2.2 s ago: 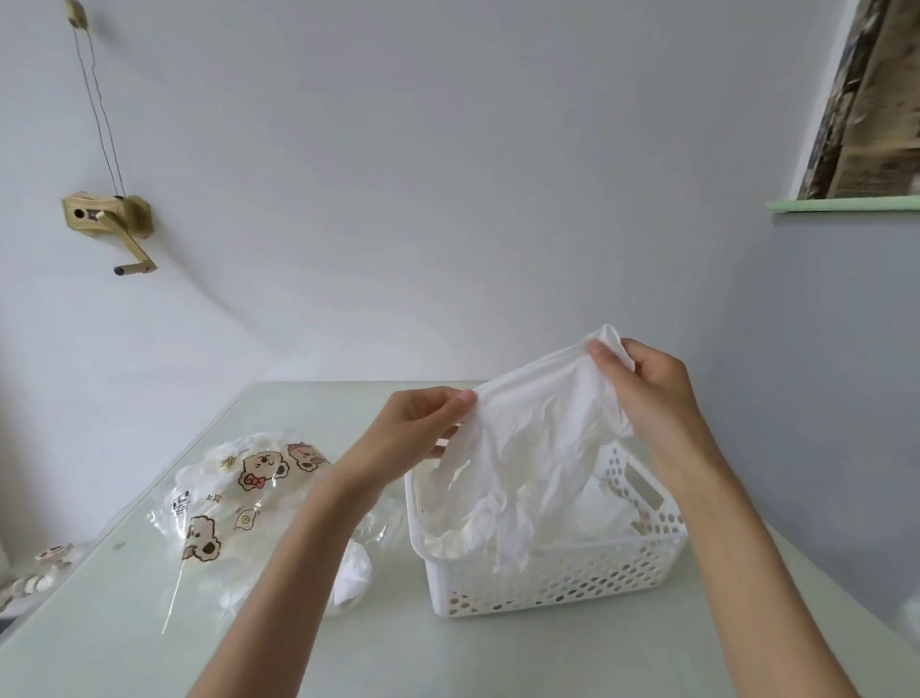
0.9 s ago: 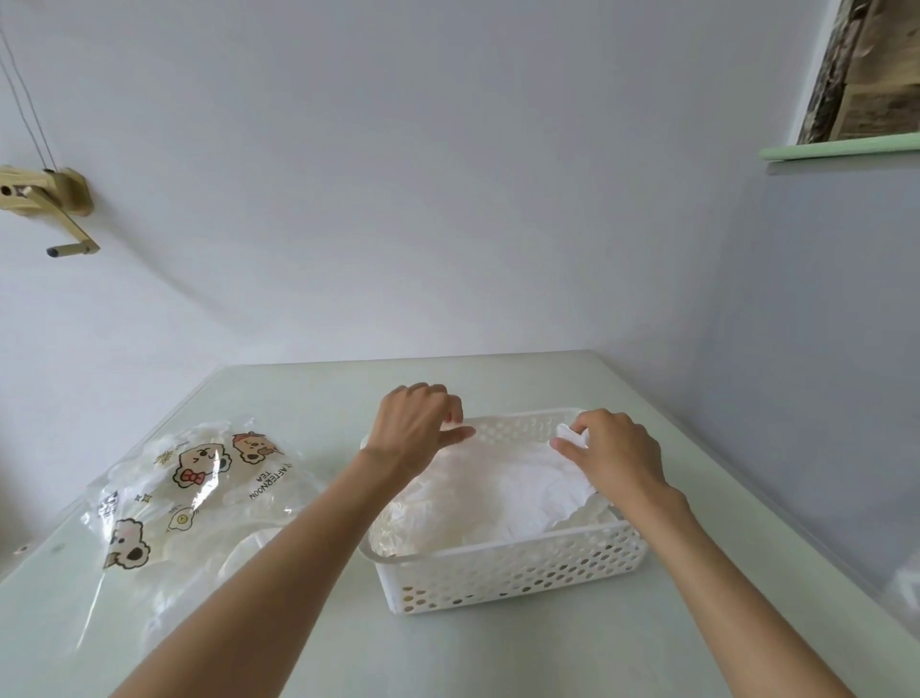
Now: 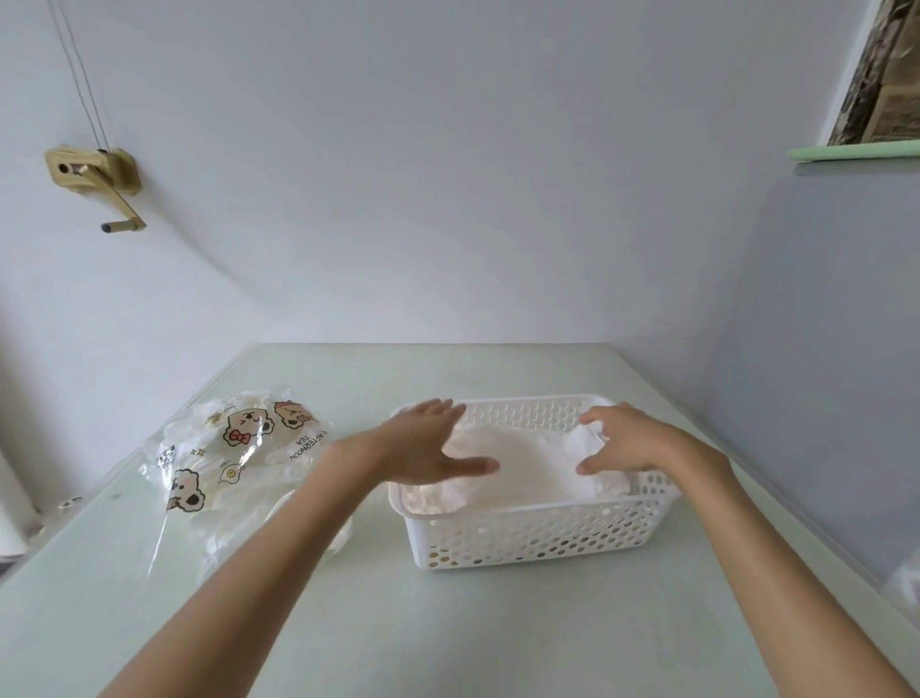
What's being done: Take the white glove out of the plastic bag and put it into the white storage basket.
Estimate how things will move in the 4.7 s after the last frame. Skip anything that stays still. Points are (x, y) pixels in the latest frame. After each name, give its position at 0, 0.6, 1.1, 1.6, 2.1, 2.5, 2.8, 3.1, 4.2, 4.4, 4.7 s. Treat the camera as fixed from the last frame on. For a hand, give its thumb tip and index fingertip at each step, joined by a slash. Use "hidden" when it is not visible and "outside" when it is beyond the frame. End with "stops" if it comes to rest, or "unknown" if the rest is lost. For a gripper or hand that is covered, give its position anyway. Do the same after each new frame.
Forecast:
white glove: hidden (281, 532) (279, 515) (296, 469) (284, 496) (312, 460) (341, 441) (409, 409) (341, 426) (319, 428) (365, 424)
clear plastic bag with cartoon bears: (237, 472) (232, 479) (85, 475) (85, 475) (85, 475) (195, 473) (217, 475) (231, 474) stops
left hand: (496, 463)/(467, 396) (240, 499)/(245, 499) (265, 495)/(273, 452) (293, 473)/(297, 456) (308, 490)/(308, 453) (296, 515)/(281, 451) (281, 529)/(284, 464) (289, 544)/(286, 467) (315, 389)/(334, 417) (306, 386)/(325, 406) (315, 365)/(340, 358)
right hand: (576, 471)/(576, 417) (315, 501)/(342, 504) (314, 471)/(316, 475) (356, 392)/(354, 400) (317, 449)/(362, 466) (343, 425)/(335, 434) (388, 387)/(372, 387) (436, 364)/(429, 370) (349, 437)/(364, 404) (367, 382)/(367, 386) (396, 337)/(394, 347)

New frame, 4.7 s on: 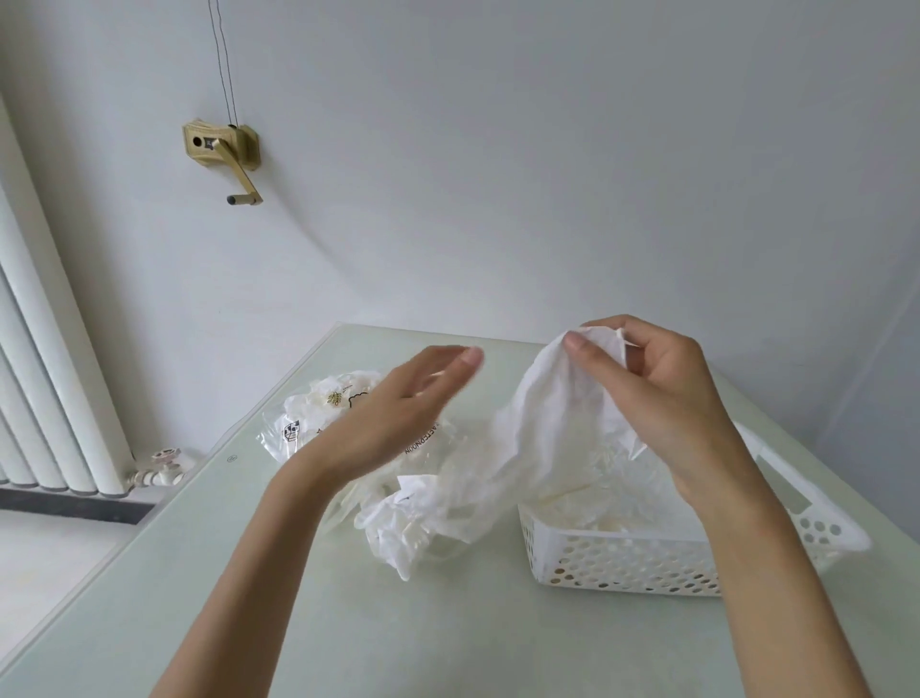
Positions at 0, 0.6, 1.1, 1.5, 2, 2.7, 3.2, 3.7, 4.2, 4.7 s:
white glove: (535, 425) (561, 427) (679, 362) (628, 374) (620, 476) (649, 484) (656, 492) (668, 495) stops
white glove: (398, 525) (398, 525) (398, 525) (398, 525) (398, 525) (398, 525) (398, 525) (398, 525) (398, 525) (415, 469)
clear plastic bag with cartoon bears: (345, 439) (345, 439) (345, 439) (345, 439) (345, 439) (345, 439) (345, 439) (345, 439) (363, 447) (344, 449)
left hand: (482, 355)/(486, 349) (508, 366)/(515, 409) (574, 290)/(598, 318) (556, 280)/(565, 320) (598, 396)/(589, 406) (641, 491)/(628, 421) (633, 536)/(608, 446) (617, 451)/(615, 400) (355, 484)/(359, 481) (356, 466)/(360, 461)
right hand: (568, 334)/(565, 344) (629, 334)/(610, 367) (742, 222)/(733, 247) (733, 270)/(717, 294) (708, 431)/(705, 439) (702, 426)/(706, 414) (687, 540)/(657, 465) (700, 467)/(684, 447) (420, 490)/(418, 471) (442, 441)/(454, 470)

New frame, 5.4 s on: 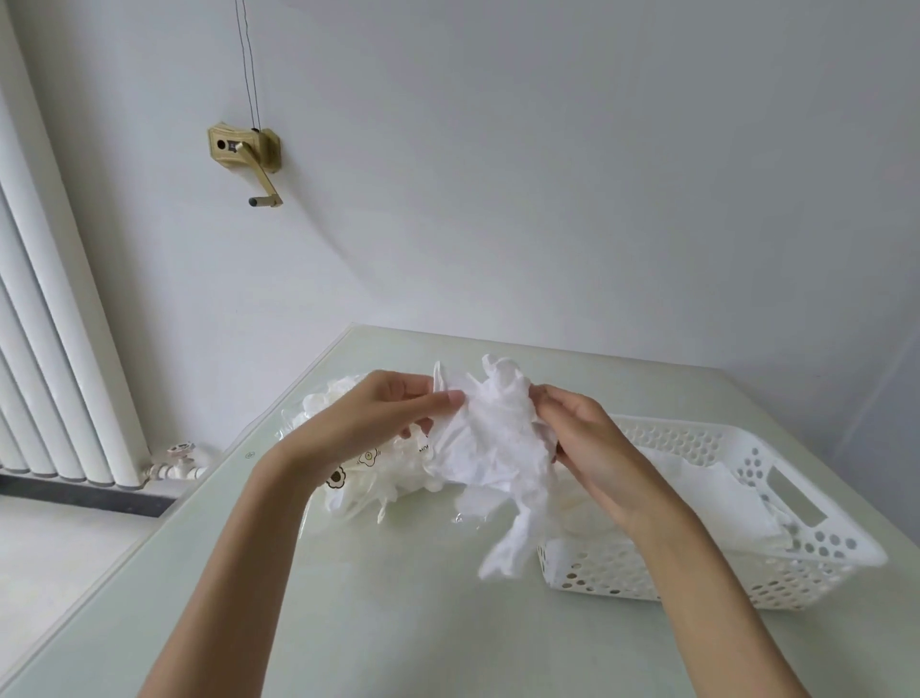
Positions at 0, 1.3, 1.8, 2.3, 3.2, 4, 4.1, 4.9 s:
white glove: (496, 446) (525, 449) (620, 458) (722, 505) (688, 367) (685, 488) (685, 496) (677, 502)
left hand: (474, 398)/(457, 426) (481, 405)/(485, 392) (523, 393)/(509, 326) (715, 395)/(676, 453) (511, 284)/(538, 322) (629, 410)/(601, 408) (637, 408)/(611, 393) (615, 543)/(610, 452)
right hand: (520, 382)/(498, 415) (514, 398)/(514, 378) (638, 352)/(617, 349) (751, 451)/(720, 428) (738, 296)/(710, 326) (753, 442)/(755, 456) (750, 448)/(751, 459) (696, 544)/(669, 473)

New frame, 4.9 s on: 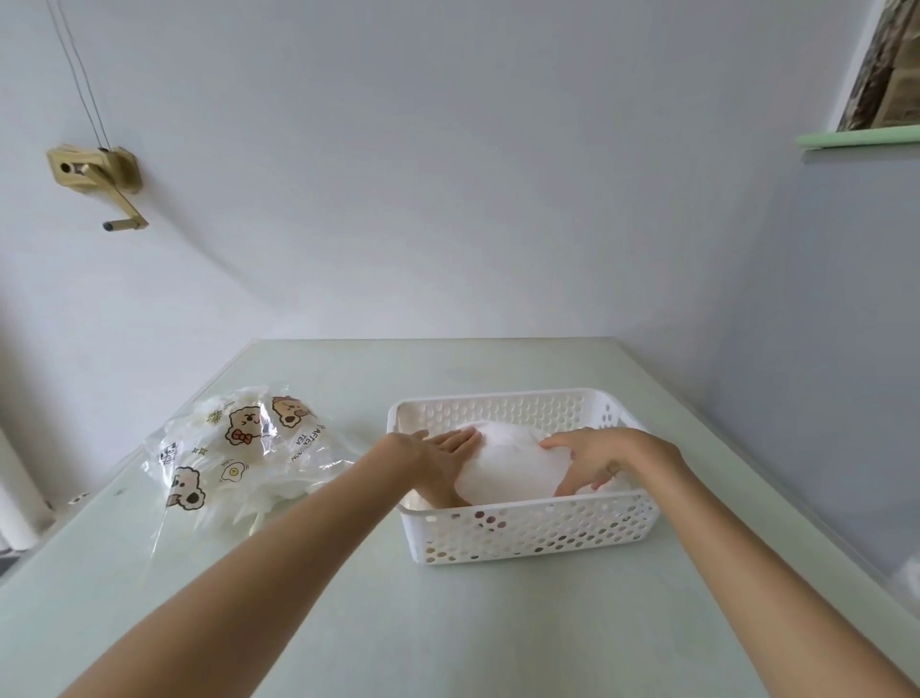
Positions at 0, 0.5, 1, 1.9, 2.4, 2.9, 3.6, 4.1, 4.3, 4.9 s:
white glove: (510, 465) (424, 476) stops
white glove: hidden hidden hidden (273, 501) (279, 474) (287, 442) (350, 423) (353, 478) (338, 451) (428, 451)
clear plastic bag with cartoon bears: (241, 463) (241, 463) (231, 465) (244, 469) (201, 472) (201, 472) (242, 471) stops
left hand: (482, 511)/(482, 428) (255, 493)/(261, 418) (227, 440)/(223, 448) (231, 530)/(258, 443) (290, 457)/(295, 442) (280, 436)/(265, 459) (267, 468)/(262, 467) (325, 442)/(337, 438) (308, 413)/(327, 414) (422, 446)/(424, 425)
right hand: (552, 499)/(537, 439) (419, 432)/(413, 413) (283, 482)/(290, 494) (313, 489)/(323, 496) (307, 407)/(310, 421) (231, 468)/(300, 485) (365, 371)/(370, 387) (327, 446)/(333, 436) (381, 452)/(386, 452) (392, 392)/(397, 382)

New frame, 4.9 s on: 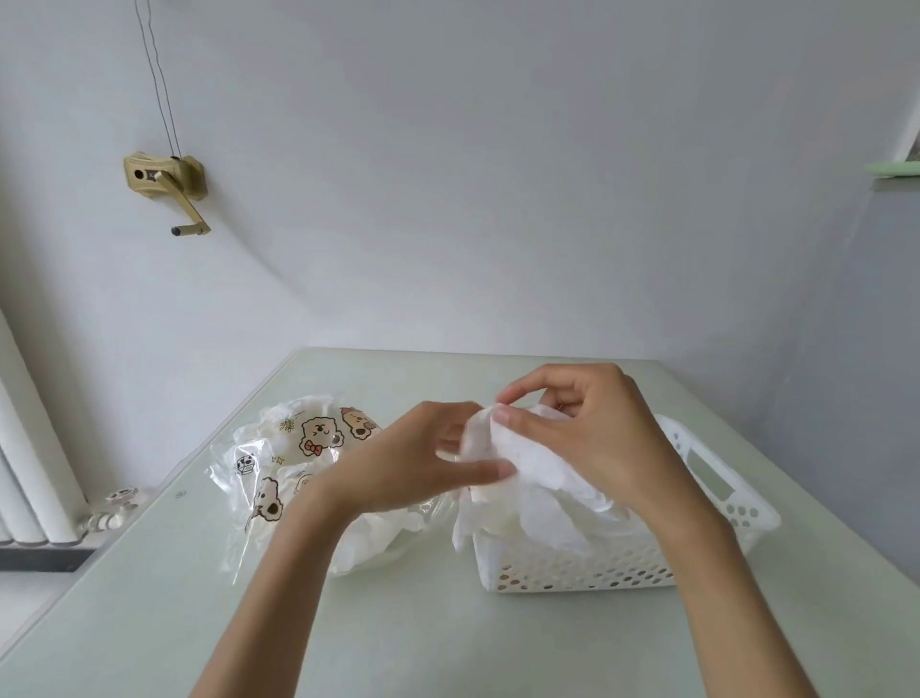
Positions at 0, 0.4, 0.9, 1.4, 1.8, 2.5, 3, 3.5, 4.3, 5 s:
white glove: (525, 475) (496, 470) (429, 469) (464, 445) (604, 440) (574, 464) (622, 485) (632, 485) (544, 500) (544, 500)
left hand: (517, 469)/(513, 447) (477, 432)/(468, 453) (455, 415)/(451, 420) (473, 382)/(461, 425) (518, 366)/(512, 408) (492, 375)/(491, 382) (580, 413)/(554, 399) (573, 532)/(569, 437) (353, 505)/(352, 449) (320, 556)/(345, 497)
right hand: (491, 412)/(496, 402) (544, 390)/(533, 380) (496, 431)/(497, 440) (579, 345)/(587, 388) (675, 302)/(676, 311) (602, 385)/(601, 395) (649, 420)/(668, 409) (641, 491)/(624, 443) (518, 474)/(511, 440) (382, 472)/(390, 491)

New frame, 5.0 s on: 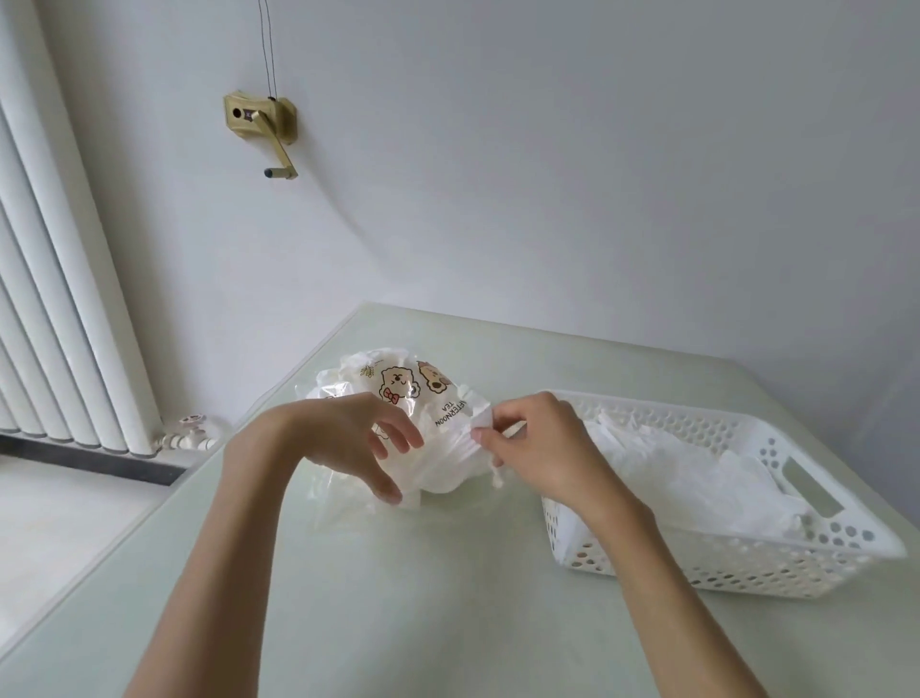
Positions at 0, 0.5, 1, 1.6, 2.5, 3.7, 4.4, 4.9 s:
white glove: (453, 453) (480, 446) (527, 412) (521, 388) (660, 457) (654, 351) (655, 476) (671, 476)
left hand: (405, 504)/(428, 451) (453, 490)/(459, 430) (509, 346)/(513, 377) (496, 331)/(512, 342) (679, 397)/(657, 423) (585, 284)/(592, 314) (638, 409)/(641, 404) (669, 506)/(637, 418)
right hand: (470, 432)/(477, 452) (511, 384)/(510, 399) (524, 374)/(561, 334) (523, 430)/(513, 335) (715, 373)/(692, 384) (776, 271)/(762, 282) (768, 440)/(774, 432) (714, 453)/(704, 433)

